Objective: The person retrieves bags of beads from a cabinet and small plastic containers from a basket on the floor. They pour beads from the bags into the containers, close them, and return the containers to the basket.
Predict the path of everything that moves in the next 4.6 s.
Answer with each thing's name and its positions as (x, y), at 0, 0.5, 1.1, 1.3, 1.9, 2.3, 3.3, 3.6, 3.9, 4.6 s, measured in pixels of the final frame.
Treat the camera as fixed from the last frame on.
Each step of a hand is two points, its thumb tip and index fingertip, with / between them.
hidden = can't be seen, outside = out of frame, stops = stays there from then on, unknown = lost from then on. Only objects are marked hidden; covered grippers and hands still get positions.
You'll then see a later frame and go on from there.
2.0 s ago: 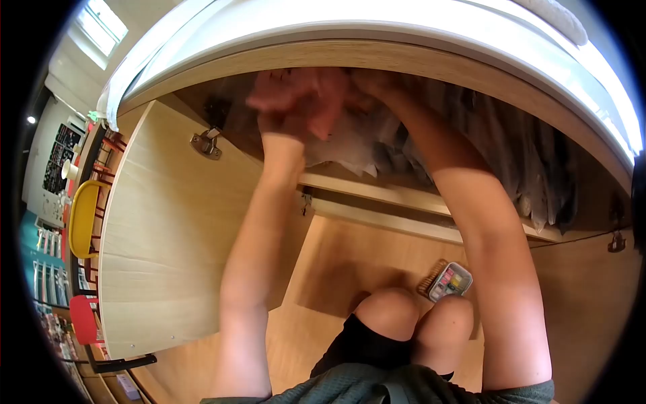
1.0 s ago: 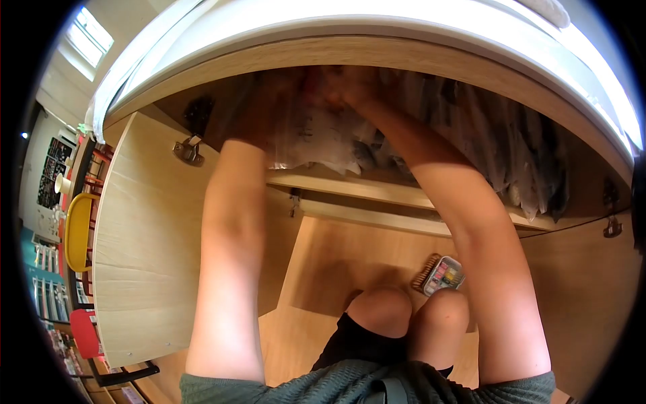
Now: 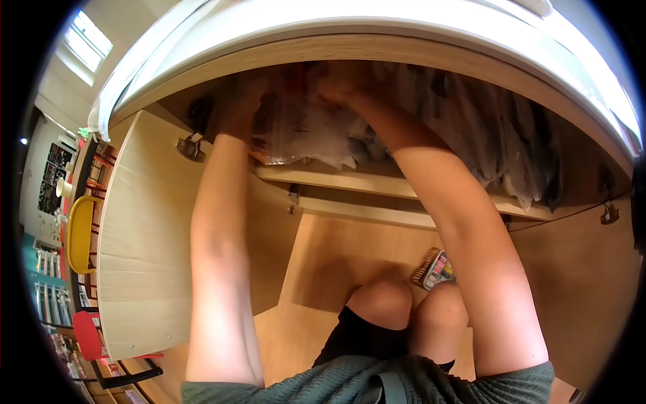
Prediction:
zip bag of red beads marked F25: (295, 77) (290, 80) (413, 345) (422, 360) (422, 380) (426, 382) (423, 382) (428, 376) (431, 374) (419, 362)
left hand: (249, 47)/(259, 44) (231, 69)/(245, 57) (397, 350)/(403, 350) (410, 364)/(412, 360) (426, 365)/(419, 365) (435, 364)/(420, 367) (426, 366)/(425, 365) (412, 362)/(411, 362) (406, 360)/(405, 359) (384, 371)/(382, 370)
right hand: (315, 81)/(320, 60) (317, 34)/(316, 38) (429, 306)/(421, 303) (446, 316)/(445, 308) (439, 358)/(436, 353) (444, 358)/(438, 353) (438, 364)/(437, 358) (449, 362)/(449, 357) (458, 371)/(468, 363) (490, 314)/(487, 311)

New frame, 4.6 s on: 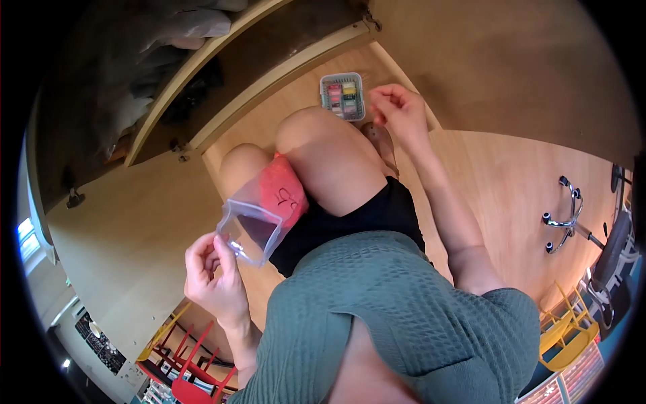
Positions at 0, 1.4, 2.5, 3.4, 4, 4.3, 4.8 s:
zip bag of red beads marked F25: (268, 207) (274, 183) (246, 250) (246, 250) (244, 243) (250, 229) (260, 225)
small clear hinged container labeled F25: (335, 91) (333, 92) (185, 234) (175, 242) (236, 232) (249, 221) (270, 205)
left hand: (217, 238)/(216, 237) (236, 224)/(237, 205) (199, 243)/(154, 239) (196, 269)/(144, 246) (226, 232)/(218, 225) (245, 224)/(233, 212) (242, 218)/(231, 207)
right hand: (372, 99)/(367, 98) (340, 98)/(340, 93) (179, 252)/(171, 223) (171, 242)/(175, 233) (255, 226)/(249, 224) (275, 207)/(269, 206) (273, 199)/(281, 199)

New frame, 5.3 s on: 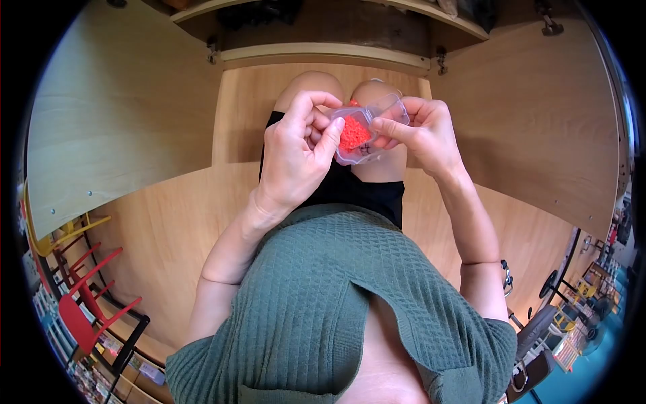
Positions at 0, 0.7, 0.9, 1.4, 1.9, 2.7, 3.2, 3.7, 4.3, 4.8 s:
small clear hinged container labeled F25: (363, 129) (359, 138) (361, 139) (359, 142) (371, 128) (373, 106) (444, 84) (386, 99) (377, 96) hidden
left hand: (340, 123)/(335, 106) (341, 127)/(339, 110) (338, 125)/(337, 111) (341, 128)/(340, 115) (361, 154)/(347, 121) (375, 115)/(376, 88) (372, 132)/(366, 89) (354, 130)/(356, 116) (359, 126)/(358, 112) (357, 108)/(356, 102)
right hand: (377, 122)/(379, 125) (368, 136)/(372, 138) (373, 133)/(376, 138) (373, 137)/(379, 140) (394, 121)/(394, 123) (382, 118)/(383, 88) (442, 93)/(449, 83) (388, 104)/(388, 98) (381, 103)/(381, 94) (390, 87)/(382, 76)

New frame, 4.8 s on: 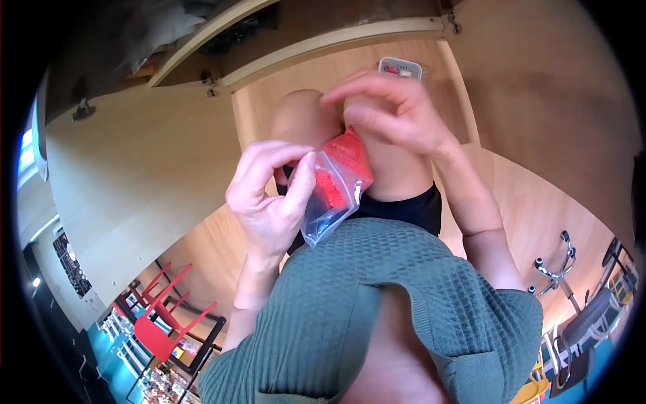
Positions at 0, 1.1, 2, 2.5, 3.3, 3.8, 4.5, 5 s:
zip bag of red beads marked F25: (335, 182) (309, 155) (297, 159) (304, 154) (314, 153) (316, 155) (317, 153) (317, 169)
left hand: (310, 157)/(305, 153) (265, 194)/(255, 191) (248, 177)/(241, 172) (257, 164)/(249, 159) (271, 153)/(267, 150) (280, 153)/(272, 147) (289, 143)/(282, 139) (298, 145)/(291, 143)
right hand: (354, 104)/(340, 93) (332, 91)/(324, 86) (350, 104)/(344, 104) (358, 95)/(350, 94) (360, 98)/(349, 93) (354, 102)/(346, 98) (331, 149)/(314, 96) (291, 200)/(287, 182)

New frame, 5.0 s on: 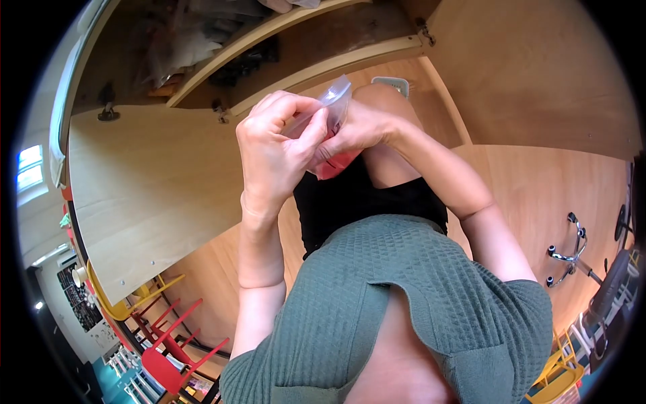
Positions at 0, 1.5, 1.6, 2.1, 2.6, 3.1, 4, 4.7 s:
zip bag of red beads marked F25: (333, 141) (340, 165) (340, 166) (333, 171) (332, 177) (338, 181) (330, 153) (321, 141)
left hand: (320, 113)/(315, 111) (332, 117)/(325, 117) (331, 117)/(324, 116) (333, 123)/(321, 122) (321, 134)/(318, 132) (329, 128)/(325, 123) (310, 134)/(307, 132) (267, 145)/(268, 145)
right hand: (314, 166)/(309, 153) (306, 158)/(305, 148) (306, 155)/(306, 148) (306, 149)/(302, 148) (303, 154)/(310, 150) (309, 161)/(318, 157) (333, 108)/(335, 110) (355, 87)/(353, 88)

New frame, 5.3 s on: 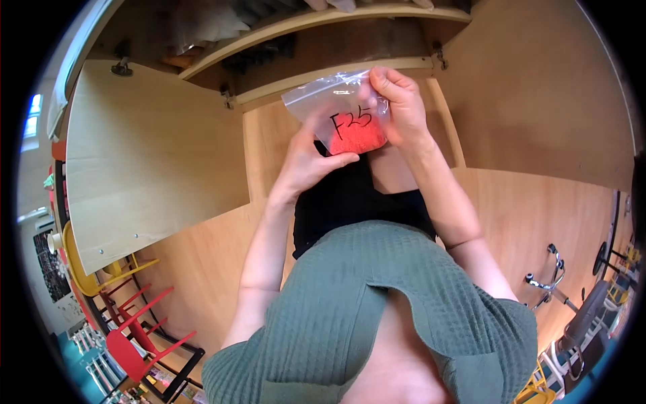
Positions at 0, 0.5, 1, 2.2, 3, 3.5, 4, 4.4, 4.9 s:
zip bag of red beads marked F25: (345, 116) (312, 88) (317, 114) (290, 102) (269, 103) (166, 72) hidden hidden hidden
left hand: (355, 157)/(336, 105) (325, 120)/(319, 98) (323, 138)/(319, 111) (299, 113)/(292, 93) (233, 106)/(267, 92) (147, 86)/(161, 69) outside outside outside
right hand: (380, 69)/(367, 75) (346, 102)/(340, 86) (331, 89)/(320, 78) (307, 109)/(303, 92) (282, 90)/(275, 84) outside outside outside outside

